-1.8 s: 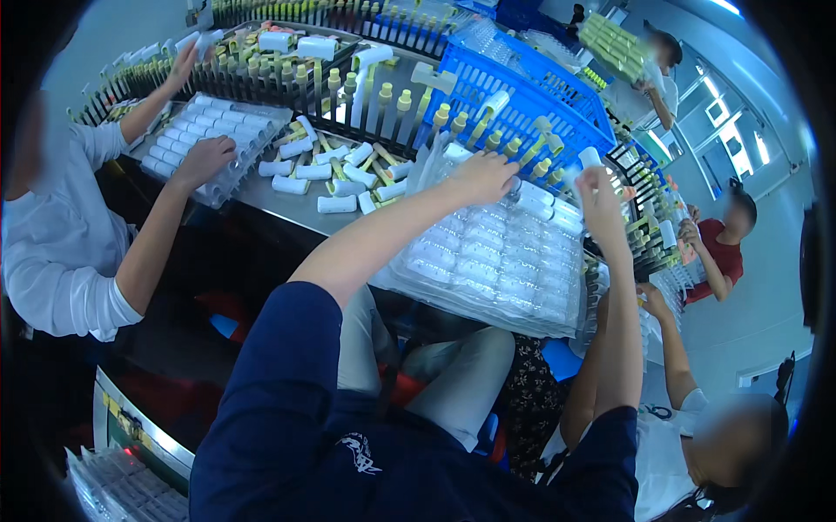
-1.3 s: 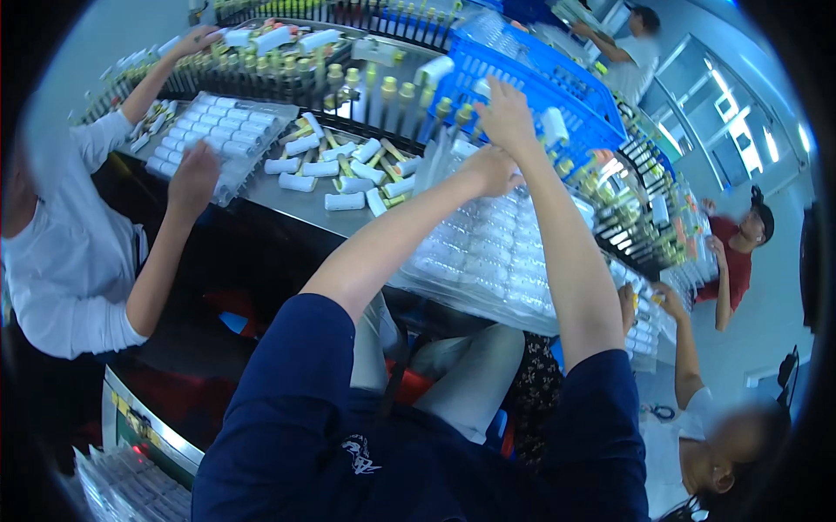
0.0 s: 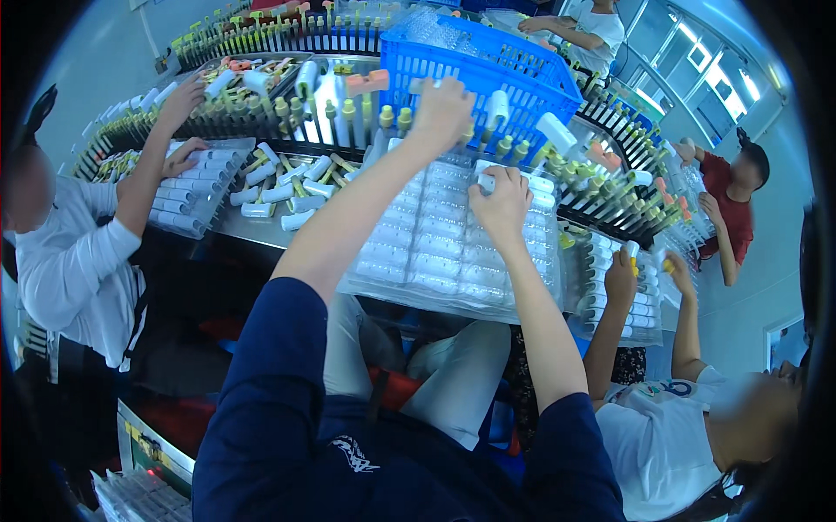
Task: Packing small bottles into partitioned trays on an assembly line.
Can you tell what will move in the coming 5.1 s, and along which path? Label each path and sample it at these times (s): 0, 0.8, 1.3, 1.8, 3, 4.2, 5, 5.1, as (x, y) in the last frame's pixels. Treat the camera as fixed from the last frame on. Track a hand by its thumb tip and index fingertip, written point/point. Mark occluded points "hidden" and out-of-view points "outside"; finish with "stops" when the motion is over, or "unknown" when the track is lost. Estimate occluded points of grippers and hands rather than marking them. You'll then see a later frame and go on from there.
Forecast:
small white plastic bottle: (421, 86) (333, 66) (302, 69) (265, 74) hidden hidden hidden hidden
small white plastic bottle: (487, 183) (492, 163) (467, 93) (362, 72) (334, 74) hidden hidden hidden
small white plastic bottle: (401, 148) (401, 148) (401, 148) (401, 148) (419, 71) (300, 76) hidden hidden
small white plastic bottle: (490, 168) (490, 168) (490, 168) (490, 168) (493, 165) (486, 148) (490, 102) (474, 101)
left hand: (471, 119)/(465, 100) (344, 79)/(324, 62) (294, 81)/(277, 67) (286, 99)/(281, 89) (416, 77)/(398, 88) (461, 165)/(456, 156) (479, 171)/(476, 161) (477, 172)/(474, 162)
right hand: (477, 190)/(487, 175) (490, 169)/(502, 153) (469, 75)/(482, 90) (367, 98)/(373, 67) (480, 165)/(492, 154) (495, 153)/(509, 141) (501, 106)/(518, 100) (487, 109)/(506, 97)

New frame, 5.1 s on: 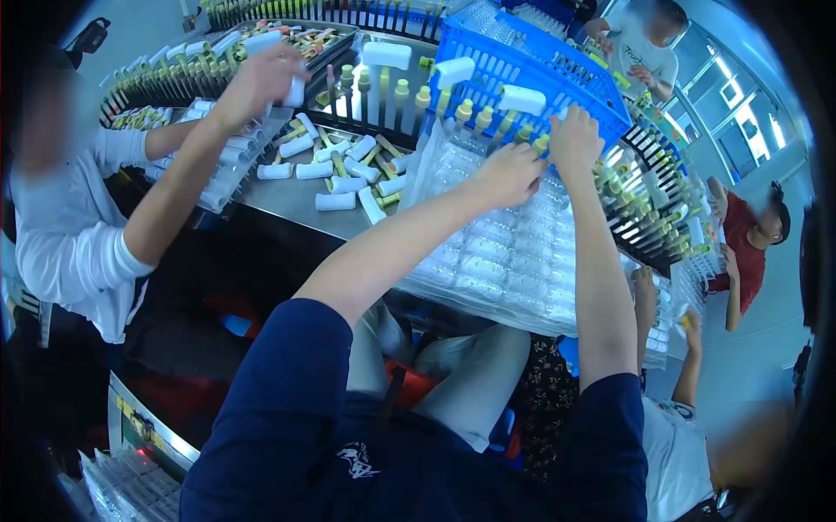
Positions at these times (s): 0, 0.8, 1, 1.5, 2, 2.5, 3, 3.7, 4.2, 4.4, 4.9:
small white plastic bottle: (560, 115) (494, 76) (494, 76) hidden hidden hidden hidden hidden hidden hidden hidden
small white plastic bottle: hidden hidden hidden (582, 183) (594, 173) (591, 171) (593, 167) (598, 174) (593, 185) (593, 182) (593, 175)
small white plastic bottle: hidden (583, 204) (587, 203) (573, 210) (583, 209) (584, 206) (595, 213) (648, 179) (574, 114) (548, 109) (489, 76)
left hand: (536, 182)/(534, 170) (567, 198)/(564, 188) (569, 194)/(567, 187) (561, 194)/(561, 191) (579, 184)/(580, 168) (589, 184)/(571, 170) (593, 176)/(585, 161) (601, 185)/(587, 175) (594, 196)/(585, 180) (587, 198)/(583, 185) (598, 187)/(583, 172)
right hand: (552, 119)/(571, 111) (561, 220)/(579, 206) (561, 221)/(580, 207) (560, 216)/(580, 203) (571, 216)/(590, 203) (573, 206)/(588, 204) (587, 211)/(602, 204) (643, 181)/(656, 168) (554, 112)/(571, 111) (528, 106)/(550, 102) (474, 116)/(492, 75)

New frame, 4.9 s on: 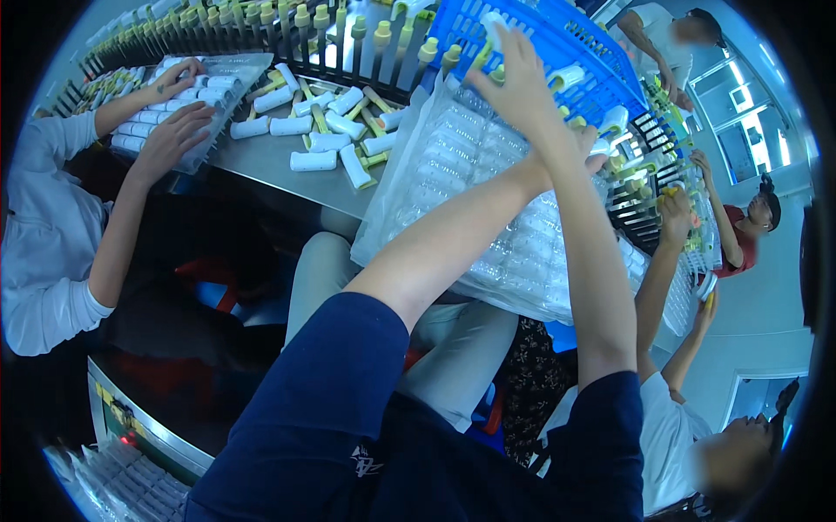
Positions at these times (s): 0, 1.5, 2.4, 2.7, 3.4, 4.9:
clear plastic partitioned tray: (486, 202) (502, 202) (523, 189) (697, 322) outside hidden
small white plastic bottle: (598, 150) (431, 1) hidden hidden hidden hidden
left hand: (602, 164)/(586, 145) (463, 105)/(453, 62) (378, 283)/(387, 266) (393, 364)/(398, 342) (454, 322)/(457, 317) (489, 75)/(510, 52)
right hand: (472, 71)/(498, 28) (591, 276)/(594, 274) (632, 281)/(612, 276) (698, 488)/(723, 476) outside (481, 288)/(491, 262)

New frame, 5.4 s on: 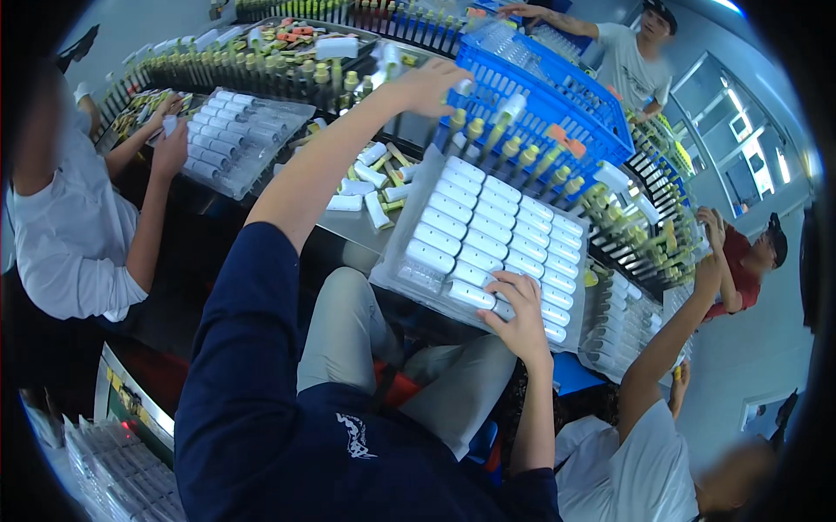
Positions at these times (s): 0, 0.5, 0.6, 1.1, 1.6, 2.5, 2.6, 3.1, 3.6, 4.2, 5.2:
small white plastic bottle: (462, 86) (435, 80) (435, 80) (435, 80) hidden hidden hidden hidden hidden hidden hidden
small white plastic bottle: (473, 295) (541, 266) (552, 259) (620, 170) (548, 120) (536, 127) (536, 127) (536, 127) hidden hidden hidden
small white plastic bottle: (430, 257) (430, 257) hidden hidden hidden (439, 261) (441, 261) (450, 244) (477, 79) (447, 79) hidden
small white plastic bottle: (506, 309) (506, 309) (506, 309) (506, 309) (506, 309) (503, 310) (503, 310) (508, 294) (546, 285) (565, 294) (627, 253)
left hand: (450, 111)/(471, 79) (463, 237)/(470, 214) (467, 265)/(472, 246) (470, 264)/(469, 245) (476, 266)/(475, 246) (431, 265)/(440, 251) (432, 264)/(439, 251) (438, 249)/(445, 231) (478, 84)/(471, 79) (466, 237)/(469, 216) (479, 286)/(482, 273)
right hand: (484, 312)/(493, 292) (545, 280)/(550, 259) (562, 275)/(561, 255) (631, 183)/(629, 161) (564, 131)/(555, 110) (506, 274)/(504, 265) (506, 299)/(506, 284) (509, 297)/(510, 280) (549, 296)/(552, 276) (583, 285)/(563, 267) (629, 239)/(634, 236)

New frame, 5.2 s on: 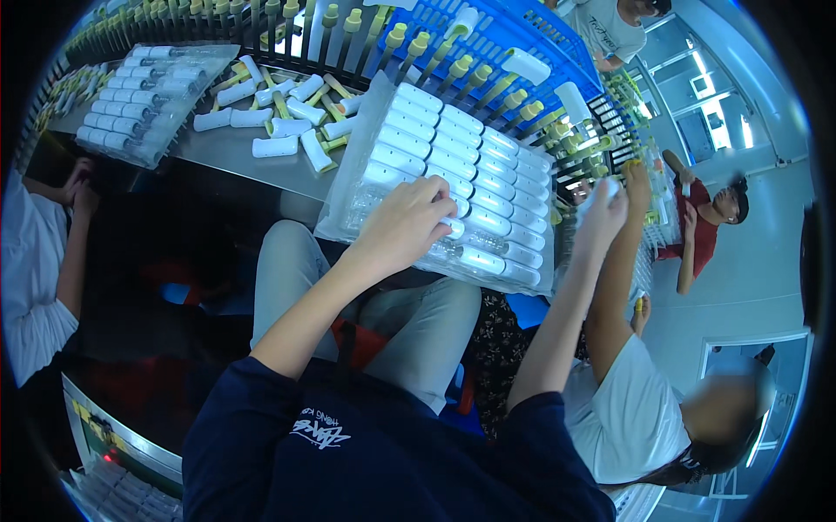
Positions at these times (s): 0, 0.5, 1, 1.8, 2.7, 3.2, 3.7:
small white plastic bottle: (602, 196) (566, 91) (514, 58) hidden hidden hidden hidden
small white plastic bottle: (449, 227) (448, 229) (446, 225) (505, 100) (445, 30) outside hidden
small white plastic bottle: (482, 260) (482, 260) (482, 260) (487, 260) (487, 260) (487, 260) (537, 245)
left hand: (447, 231)/(450, 216) (446, 233)/(449, 219) (443, 230)/(446, 215) (497, 104)/(491, 93) (408, 15)/outside (392, 53)/(391, 22) (455, 246)/(460, 231)
right hand: (604, 182)/(606, 178) (555, 87)/(569, 85) (498, 177)/(501, 159) (473, 265)/(473, 246) (470, 269)/(475, 247) (474, 271)/(478, 249) (536, 254)/(540, 232)

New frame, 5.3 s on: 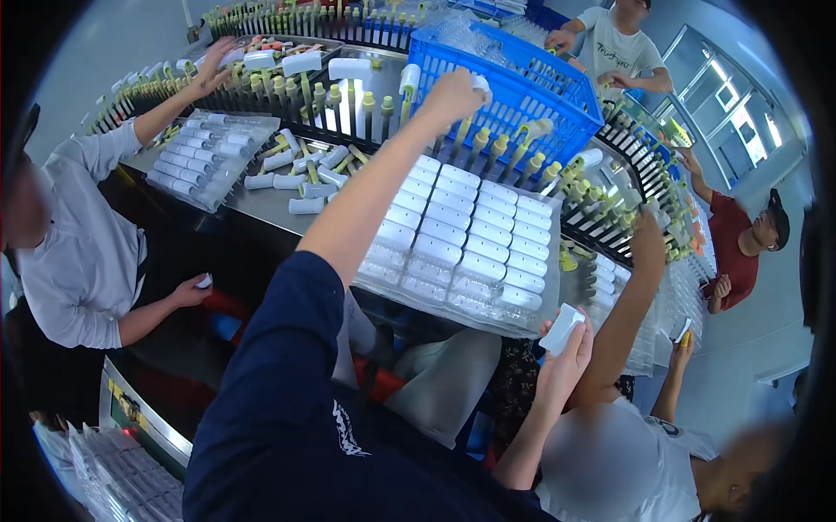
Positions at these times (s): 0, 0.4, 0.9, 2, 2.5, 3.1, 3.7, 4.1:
small white plastic bottle: (562, 329) (553, 326) (531, 318) (512, 110) (446, 92) hidden hidden hidden
small white plastic bottle: (479, 87) (450, 85) (353, 66) hidden hidden hidden hidden hidden
left hand: (482, 97)/(467, 89) (452, 100)/(444, 80) (453, 235)/(455, 220) (454, 266)/(457, 250) (458, 260)/(460, 247) (449, 266)/(454, 250) stops
right hand: (582, 325)/(577, 309) (575, 322)/(571, 307) (556, 310)/(551, 296) (505, 110)/(527, 113) (484, 233)/(497, 213) (497, 288)/(513, 273) (502, 300)/(511, 285) (507, 300)/(522, 285)

